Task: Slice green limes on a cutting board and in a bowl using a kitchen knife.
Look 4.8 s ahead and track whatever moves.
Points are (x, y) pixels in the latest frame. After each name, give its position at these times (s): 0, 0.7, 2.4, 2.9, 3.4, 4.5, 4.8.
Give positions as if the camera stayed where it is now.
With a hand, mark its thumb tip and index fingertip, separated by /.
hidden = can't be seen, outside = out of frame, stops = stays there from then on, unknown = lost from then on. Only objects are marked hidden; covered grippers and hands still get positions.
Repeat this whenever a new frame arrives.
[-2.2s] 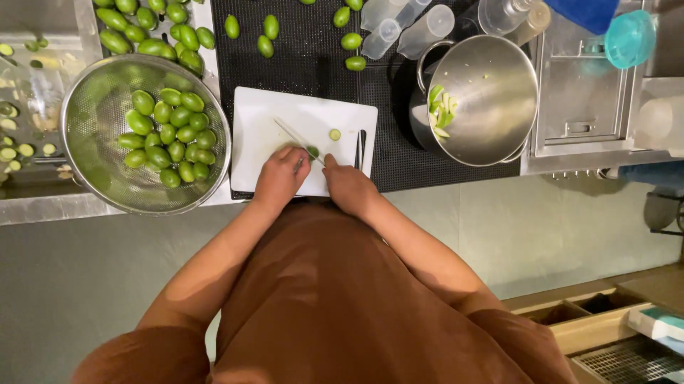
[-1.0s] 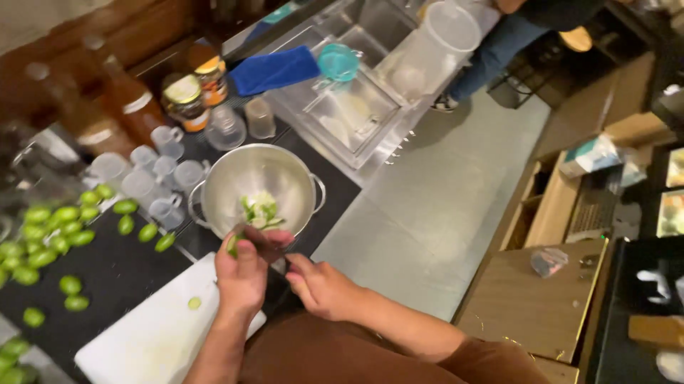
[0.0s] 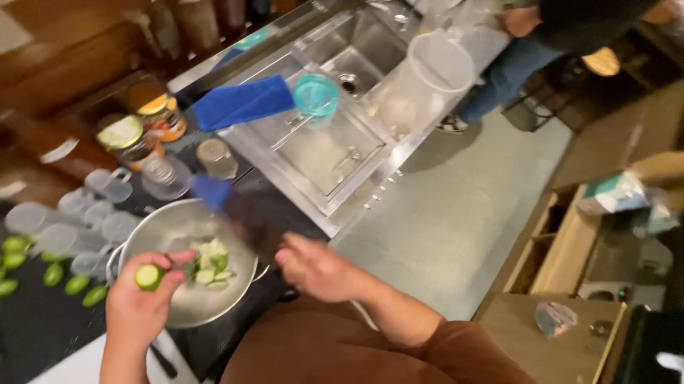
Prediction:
kitchen cleaver with wooden handle: (246, 219) (110, 336) hidden (153, 270) (185, 261) (196, 265) (196, 268)
green lime: (150, 277) (128, 301) hidden hidden hidden (223, 263) (223, 267)
left hand: (188, 273)/(179, 266) (101, 304)/(135, 286) unknown
right hand: (278, 261)/(285, 266) (176, 338)/(146, 293) (165, 300)/(156, 316) (189, 290)/(175, 263) (221, 286)/(205, 264) (235, 306)/(230, 261) (230, 305)/(225, 270)

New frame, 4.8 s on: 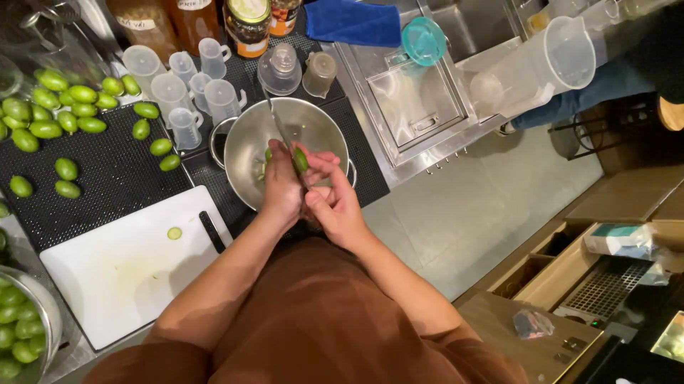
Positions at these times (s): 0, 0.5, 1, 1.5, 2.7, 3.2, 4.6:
kitchen cleaver with wooden handle: (287, 147) (289, 145) (266, 153) (253, 149) (315, 142) (287, 145) (236, 170)
green lime: (300, 160) (265, 172) (272, 173) (260, 173) (293, 155) (299, 158) (225, 196)
left hand: (269, 143)/(303, 154) (244, 155)/(287, 158) (259, 169)/(274, 168) (247, 168)/(251, 156) (265, 137)/(305, 142) (271, 144)/(306, 146) (246, 209)/(252, 195)
right hand: (310, 194)/(309, 162) (309, 174)/(297, 186) (292, 203)/(287, 176) (281, 200)/(273, 170) (334, 184)/(311, 164) (314, 199)/(309, 165) (288, 216)/(279, 231)

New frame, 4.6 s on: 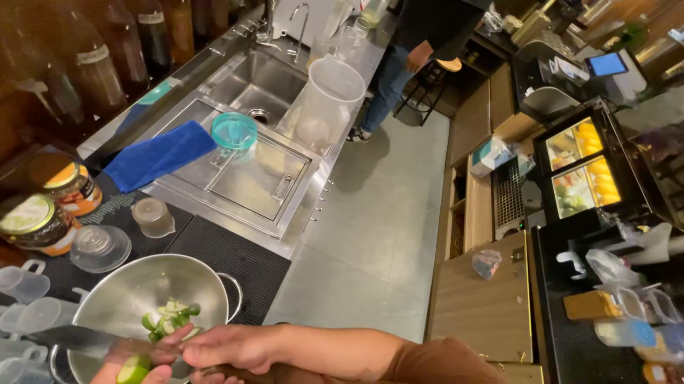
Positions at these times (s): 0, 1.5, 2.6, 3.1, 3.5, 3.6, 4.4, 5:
kitchen cleaver with wooden handle: (112, 347) (155, 237) (156, 277) (124, 316) (131, 312) (128, 305) (173, 267) (168, 257)
green lime: (134, 370) (159, 305) (146, 313) (156, 307) (174, 298) (177, 298) (168, 312) (150, 302)
left hand: (166, 366)/(166, 347) (133, 295)/(145, 291) (114, 306)/(140, 298) (122, 306)/(151, 292) (169, 303)/(164, 288) (172, 304)/(165, 287) (177, 315)/(173, 310) (133, 304)/(138, 292)
right hand: (194, 351)/(196, 370) (167, 301)/(179, 238) (203, 298)/(184, 290) (183, 334)/(164, 302) (183, 336)/(174, 301) (183, 335)/(175, 301) (219, 277)/(210, 316) (212, 272)/(199, 290)

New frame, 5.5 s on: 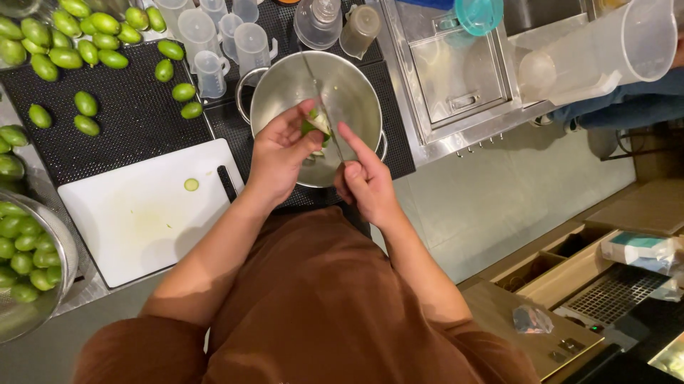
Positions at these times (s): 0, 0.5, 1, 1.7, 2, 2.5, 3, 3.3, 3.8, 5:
kitchen cleaver with wooden handle: (324, 112) (300, 125) (303, 116) (334, 100) (315, 113) (295, 114) (334, 96) (329, 105) (321, 113) (317, 114)
green lime: (312, 128) hidden hidden (297, 130) (296, 128) (315, 135) (317, 141) (293, 126) (303, 122) (303, 135)
left hand: (317, 137)/(315, 108) (313, 146)/(310, 120) (313, 150)/(309, 135) (303, 144)/(291, 126) (282, 132)/(286, 117) (300, 134)/(307, 125) (318, 151)/(320, 132) (291, 126)/(289, 101) (294, 129)/(296, 111) (313, 140)/(331, 124)
right hand: (349, 166)/(343, 127) (334, 175)/(335, 129) (329, 173)/(334, 125) (353, 147)/(334, 124) (339, 153)/(336, 118) (327, 169)/(323, 127) (351, 145)/(338, 118) (352, 146)/(337, 121) (348, 155)/(324, 127) (346, 171)/(324, 140)

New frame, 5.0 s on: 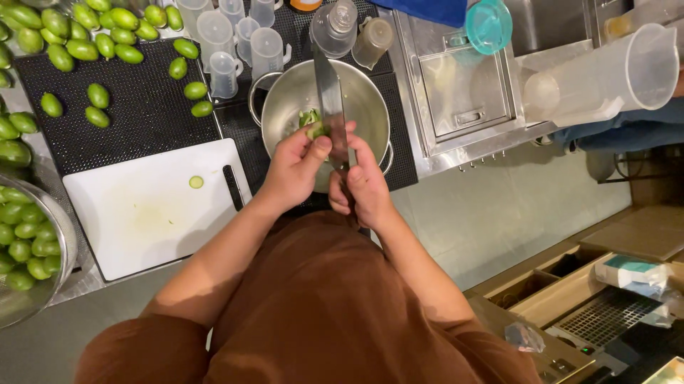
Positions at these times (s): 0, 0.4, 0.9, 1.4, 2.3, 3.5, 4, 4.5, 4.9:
kitchen cleaver with wooden handle: (332, 112) (342, 115) (308, 107) (299, 111) (329, 109) (394, 91) (348, 113) (288, 150) (286, 132)
green lime: (316, 131) (320, 138) (302, 135) (302, 137) (302, 141) hidden (319, 126) (322, 134) (329, 136)
left hand: (326, 138)/(344, 123) (329, 153)/(334, 147) (314, 137)/(352, 133) (304, 135)/(326, 120) (311, 129)/(338, 117) (328, 107)/(319, 104) (309, 123)/(314, 111) (305, 139)/(309, 126) (323, 151)/(320, 147)
right hand: (357, 170)/(337, 138) (374, 162)/(338, 143) (337, 171)/(323, 149) (321, 171)/(325, 143) (333, 161)/(324, 155) (353, 150)/(368, 138) (363, 159)/(360, 127) (324, 188)/(338, 131) (326, 184)/(342, 137)

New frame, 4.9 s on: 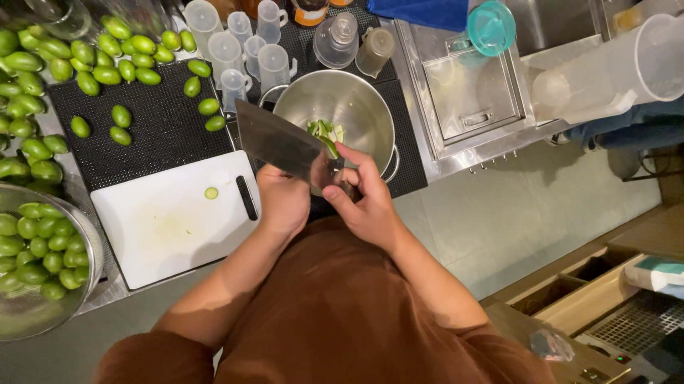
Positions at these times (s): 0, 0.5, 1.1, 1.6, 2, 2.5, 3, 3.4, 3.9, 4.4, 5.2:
kitchen cleaver with wooden handle: (284, 146) (287, 156) (278, 164) (293, 142) (331, 112) (322, 114) (306, 119) (313, 130) (260, 177) (236, 175) (159, 226)
green lime: (327, 147) (332, 155) (328, 159) (344, 164) (194, 185) (198, 181) (22, 298) hidden hidden hidden hidden
left hand: (322, 162)/(318, 158) (312, 160)/(316, 146) (319, 176)/(322, 145) (317, 183)/(326, 174) (207, 186)/(204, 172) (208, 188)/(197, 180) (29, 286)/(26, 282) outside outside outside (150, 254)/(132, 247)
right hand: (325, 193)/(337, 147) (328, 200)/(335, 143) (322, 207)/(336, 141) (334, 189)/(342, 147) (347, 149)/(346, 118) (342, 156)/(337, 141) (323, 155)/(330, 158) (321, 166)/(327, 182) (257, 220)/(261, 237) (233, 214)/(236, 231) (183, 255)/(192, 243)

